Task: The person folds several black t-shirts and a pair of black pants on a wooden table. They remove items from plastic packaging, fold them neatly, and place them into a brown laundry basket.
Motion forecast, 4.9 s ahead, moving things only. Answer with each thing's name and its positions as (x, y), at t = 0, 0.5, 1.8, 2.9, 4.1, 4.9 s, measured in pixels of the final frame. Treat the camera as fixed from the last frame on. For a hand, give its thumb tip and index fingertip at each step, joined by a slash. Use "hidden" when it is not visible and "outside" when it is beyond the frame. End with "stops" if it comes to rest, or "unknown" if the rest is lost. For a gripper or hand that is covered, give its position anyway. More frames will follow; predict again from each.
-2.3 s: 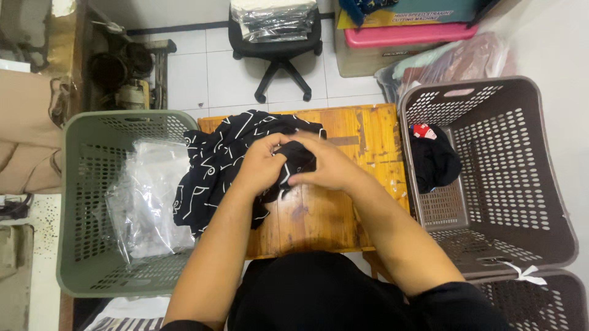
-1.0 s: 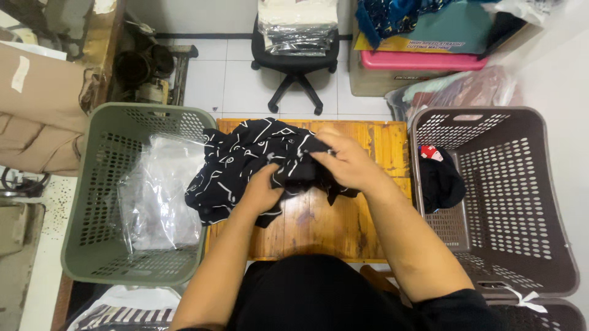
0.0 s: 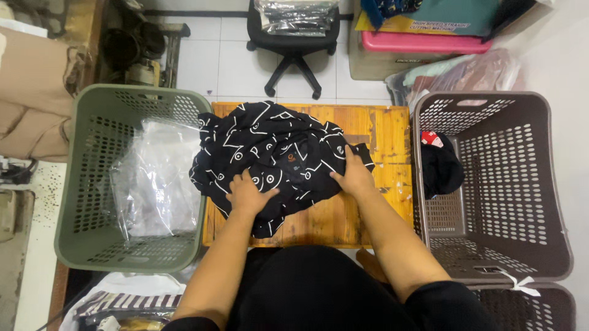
black shirt with white line pattern: (276, 161) (270, 147) (281, 140) (292, 157) (294, 161) (350, 138)
left hand: (276, 192)/(246, 171) (234, 141)/(216, 131) (271, 159)/(247, 151) (286, 172)/(264, 158) (284, 173)/(281, 173) (320, 79)/(347, 92)
right hand: (332, 175)/(348, 147) (357, 137)/(363, 131) (335, 147)/(347, 146) (347, 157)/(376, 139) (364, 157)/(374, 147) (360, 164)/(378, 122)

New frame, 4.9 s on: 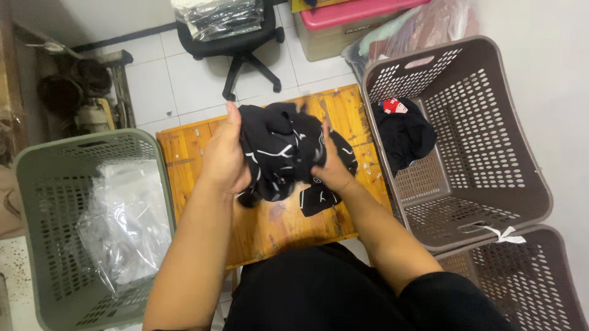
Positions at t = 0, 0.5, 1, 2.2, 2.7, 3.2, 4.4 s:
black shirt with white line pattern: (283, 154) (319, 138) (497, 104) (408, 145) stops
left hand: (229, 104)/(265, 108) (266, 107)/(286, 101) (274, 189)/(274, 191) (215, 276)/(203, 265) outside outside outside
right hand: (310, 171)/(325, 118) (369, 162)/(394, 130) (459, 133)/(504, 124) (282, 190)/(275, 180) (184, 295)/(177, 292) outside outside

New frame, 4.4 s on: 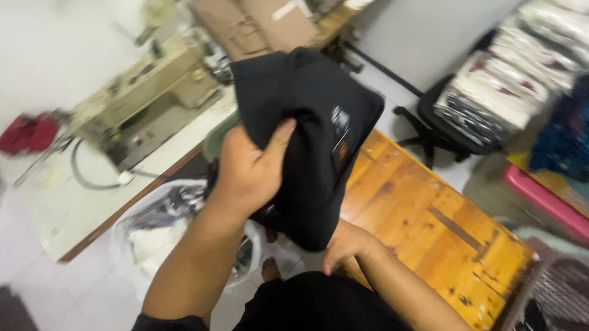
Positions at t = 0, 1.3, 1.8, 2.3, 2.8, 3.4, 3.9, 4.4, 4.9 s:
black zip-up vest: (304, 143) (391, 215) (392, 209) (409, 218) (416, 214) (432, 201) (413, 198) (417, 197) (455, 219)
left hand: (290, 123)/(289, 114) (305, 169)/(294, 168) (302, 134)/(292, 125) (315, 194)/(308, 182) (319, 173)/(314, 154) (414, 217)/(410, 191) (411, 198)/(403, 192) (445, 202)/(414, 186) (455, 144)/(439, 142)
right hand: (328, 273)/(299, 233) (461, 262)/(454, 265) (457, 270)/(450, 274) (459, 270)/(450, 277) (492, 281)/(476, 285) (430, 226)/(429, 206) (438, 234)/(469, 216) (421, 246)/(439, 247) (554, 293)/(557, 292)

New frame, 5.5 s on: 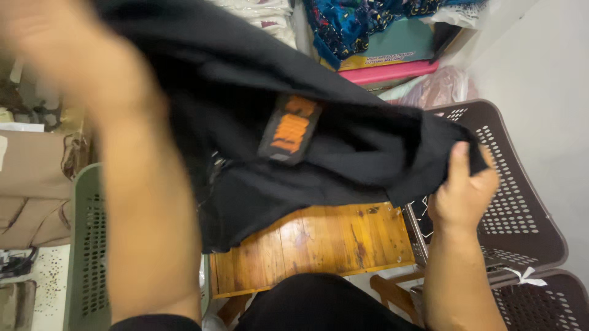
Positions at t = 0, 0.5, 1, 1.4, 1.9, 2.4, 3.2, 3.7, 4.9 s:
black zip-up vest: (276, 129) (298, 184) (295, 185) (292, 179) (291, 179) (285, 184) (278, 163) (286, 182) (287, 193)
left hand: outside (345, 222)/(344, 206) (346, 195)/(346, 197) (344, 163)/(344, 165) (326, 230)/(319, 206) (304, 224)/(307, 215) (236, 173)/(245, 162) (304, 241)/(305, 235) (221, 231)/(215, 241)
right hand: (461, 143)/(456, 142) (416, 181)/(408, 182) (381, 200)/(402, 188) (335, 192)/(328, 198) (353, 192)/(336, 190) (366, 183)/(344, 183) (357, 140)/(361, 124) (381, 205)/(376, 203) (341, 229)/(332, 221)

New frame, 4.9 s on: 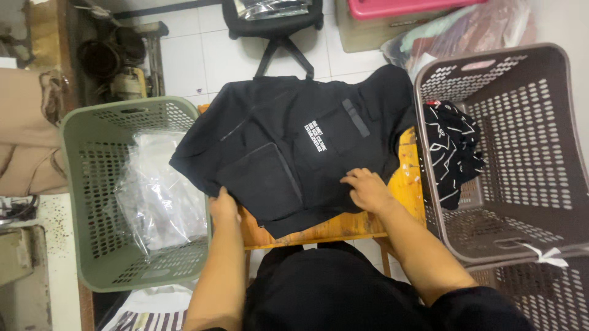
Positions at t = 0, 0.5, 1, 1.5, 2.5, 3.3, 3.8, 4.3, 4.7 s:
left hand: (224, 186)/(218, 194) (220, 178)/(199, 171) (209, 164)/(195, 184) (176, 190)/(159, 185) (236, 207)/(227, 197) (256, 170)/(260, 171) (199, 136)/(201, 139) (210, 160)/(205, 148) (218, 201)/(207, 203)
right hand: (352, 191)/(343, 182) (305, 195)/(309, 177) (307, 196)/(309, 177) (310, 194)/(310, 178) (308, 191)/(310, 176) (292, 164)/(285, 148) (291, 191)/(283, 175) (284, 202)/(281, 190) (309, 204)/(311, 194)

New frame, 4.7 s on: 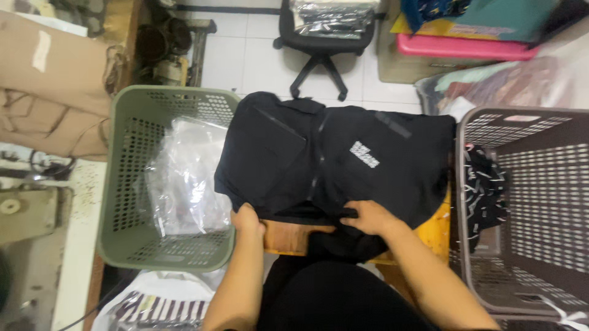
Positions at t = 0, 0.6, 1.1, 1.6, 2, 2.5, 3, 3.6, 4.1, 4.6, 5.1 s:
black zip-up vest: (327, 170) (337, 174) (333, 190) (332, 187) (337, 187) (332, 189) (336, 190) (338, 187) (341, 187) (343, 190) (344, 184)
left hand: (250, 200)/(236, 201) (313, 176)/(310, 149) (304, 216)/(309, 194) (307, 177)/(306, 169) (302, 165)/(300, 137) (298, 192)/(292, 163) (293, 194)/(288, 164) (293, 189)/(278, 174) (307, 172)/(299, 148) (301, 186)/(287, 162) (293, 165)/(277, 152)
right hand: (340, 221)/(342, 211) (332, 221)/(348, 236) (342, 245)/(364, 238) (333, 194)/(339, 171) (339, 207)/(347, 183) (340, 207)/(352, 196) (326, 167)/(327, 150) (318, 201)/(321, 173) (328, 219)/(327, 193) (333, 205)/(336, 186) (400, 161)/(424, 147)

